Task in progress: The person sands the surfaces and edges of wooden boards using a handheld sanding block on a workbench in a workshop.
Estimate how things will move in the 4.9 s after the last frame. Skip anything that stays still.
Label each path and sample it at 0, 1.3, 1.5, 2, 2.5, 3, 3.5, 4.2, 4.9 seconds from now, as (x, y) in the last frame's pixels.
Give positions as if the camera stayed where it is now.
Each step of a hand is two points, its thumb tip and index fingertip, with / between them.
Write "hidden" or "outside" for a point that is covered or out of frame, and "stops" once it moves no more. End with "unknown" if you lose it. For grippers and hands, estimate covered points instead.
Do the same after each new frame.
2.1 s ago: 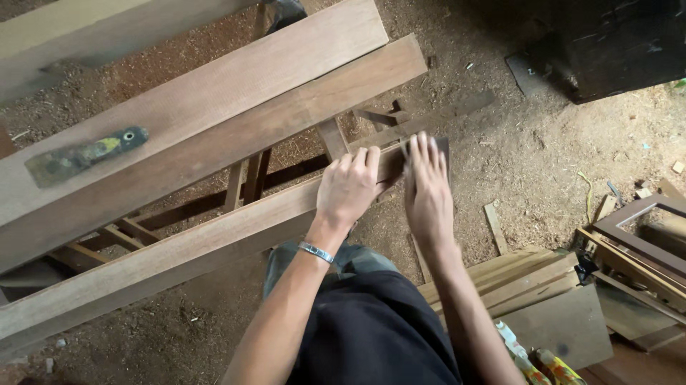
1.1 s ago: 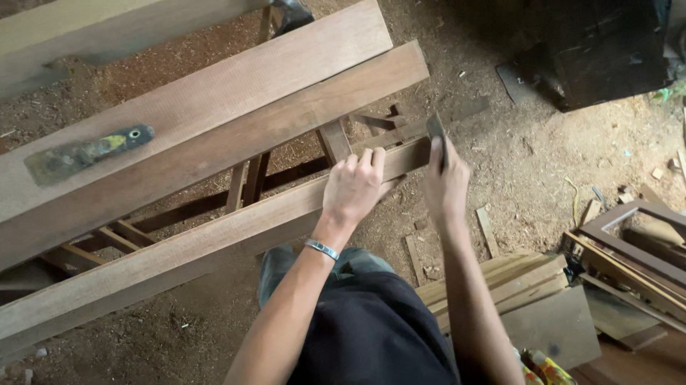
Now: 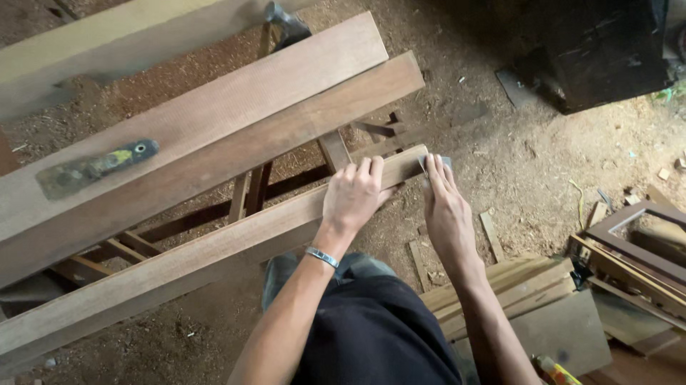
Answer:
dark folded sandpaper piece: (435, 167) (421, 156) (422, 151) (422, 155) (420, 147) (421, 149) (416, 140) (414, 146) (420, 147)
left hand: (394, 193)/(376, 163) (387, 192)/(372, 163) (387, 191)/(372, 162) (390, 191)/(369, 162) (387, 187)/(369, 163) (387, 184)/(371, 159) (381, 177)/(371, 162) (374, 181)/(370, 161) (367, 176)/(372, 161)
right hand: (427, 179)/(433, 153) (421, 160)/(428, 150) (423, 157)/(428, 145) (421, 154)/(423, 147) (417, 155)/(425, 143) (420, 151)/(421, 155) (415, 141)/(418, 132) (417, 144)/(419, 137) (408, 149)/(414, 128)

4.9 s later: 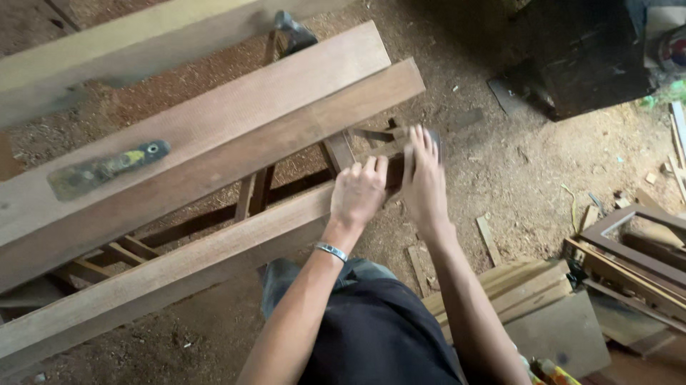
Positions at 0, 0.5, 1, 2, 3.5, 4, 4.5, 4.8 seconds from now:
dark folded sandpaper piece: (427, 147) (440, 182) (439, 223) (449, 238) (433, 187) (412, 178) (319, 198) (253, 223)
left hand: (375, 175)/(380, 160) (399, 190)/(380, 164) (410, 201)/(418, 154) (416, 211)/(425, 180) (363, 209)/(373, 187) (290, 251)/(287, 224) (209, 296)/(196, 271) (164, 319)/(148, 298)
right hand: (415, 148)/(420, 129) (442, 189)/(448, 168) (445, 225)/(434, 222) (455, 241)/(445, 236) (424, 205)/(430, 177) (398, 203)/(400, 173) (307, 217)/(302, 189) (248, 241)/(238, 214)

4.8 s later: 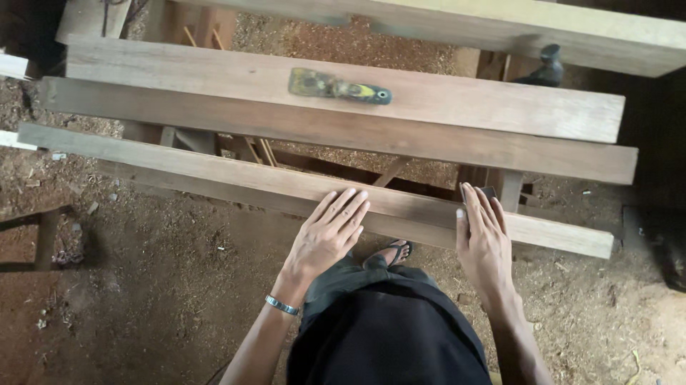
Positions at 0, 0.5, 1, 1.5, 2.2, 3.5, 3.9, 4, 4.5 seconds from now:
dark folded sandpaper piece: (479, 199) (409, 207) (379, 222) (384, 223) (383, 230) (433, 199) (447, 241) (449, 245) (425, 207)
left hand: (360, 225)/(367, 201) (369, 213)/(355, 173) (375, 222)/(381, 213) (380, 223)/(378, 217) (366, 218)/(375, 193) (439, 228)/(437, 180) (465, 289)/(441, 236) (469, 289)/(447, 238) (437, 236)/(453, 209)
right hand: (463, 210)/(469, 184) (424, 208)/(417, 193) (402, 223)/(403, 218) (398, 226)/(408, 218) (393, 222)/(394, 218) (435, 199)/(438, 204) (442, 219)/(440, 229) (445, 222)/(441, 232) (483, 173)/(473, 182)

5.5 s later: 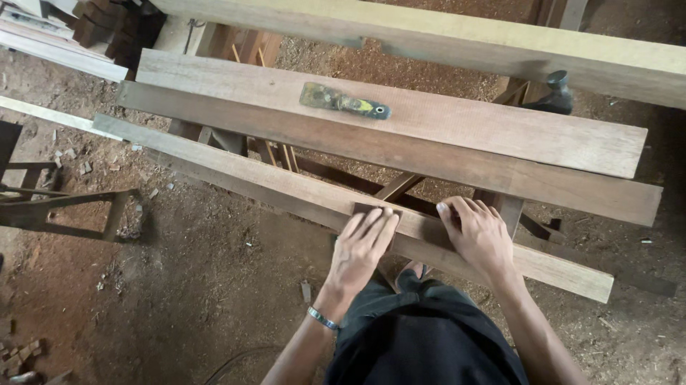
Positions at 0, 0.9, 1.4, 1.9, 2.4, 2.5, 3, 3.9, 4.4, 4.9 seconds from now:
dark folded sandpaper piece: (376, 219) (386, 222) (383, 225) (339, 201) (312, 194) (296, 187) (282, 188) (206, 159) (247, 139) (235, 147)
left hand: (377, 224)/(388, 207) (378, 236)/(391, 224) (389, 243)/(399, 221) (349, 214)/(355, 198) (333, 205)/(332, 192) (319, 192)/(313, 180) (313, 192)/(302, 179) (226, 160)/(224, 152) (236, 118)/(252, 127) (225, 120)/(233, 124)
right hand: (441, 207)/(447, 206) (441, 209)/(446, 210) (441, 211)/(447, 211) (441, 209)/(446, 210) (438, 210)/(444, 210) (437, 210)/(443, 211) (414, 213)/(425, 207) (364, 230)/(390, 197) (359, 230)/(377, 196) (359, 235)/(382, 197)

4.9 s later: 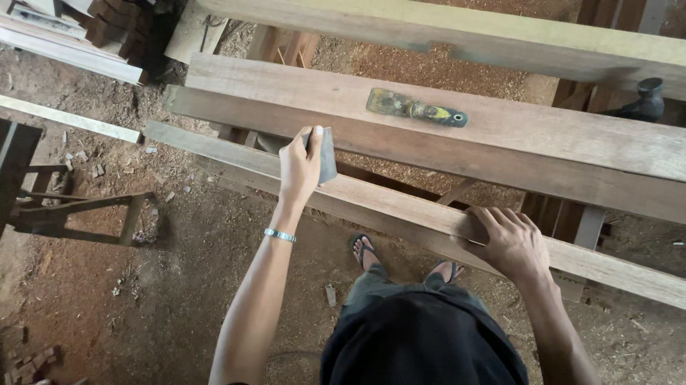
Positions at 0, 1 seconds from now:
left hand: (318, 128)/(319, 131) (331, 129)/(332, 134)

